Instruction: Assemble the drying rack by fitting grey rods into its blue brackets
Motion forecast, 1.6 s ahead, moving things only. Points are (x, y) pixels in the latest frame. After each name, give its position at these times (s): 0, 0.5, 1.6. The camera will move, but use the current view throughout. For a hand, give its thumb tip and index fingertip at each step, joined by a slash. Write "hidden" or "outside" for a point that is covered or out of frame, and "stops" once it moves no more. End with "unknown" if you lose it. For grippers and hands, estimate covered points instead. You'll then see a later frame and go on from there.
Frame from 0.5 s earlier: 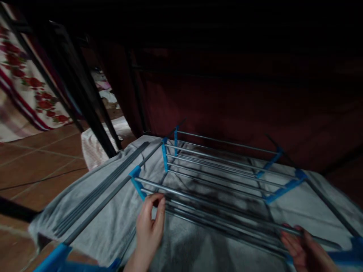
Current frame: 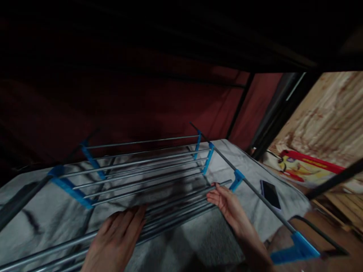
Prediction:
grey metal rod: (154, 212) (173, 204) (177, 204)
left hand: (131, 230)/(151, 213) (162, 210)/(181, 198) (161, 210)/(181, 197)
right hand: (217, 186)/(214, 188) (225, 186)/(217, 195) (236, 182)/(236, 172)

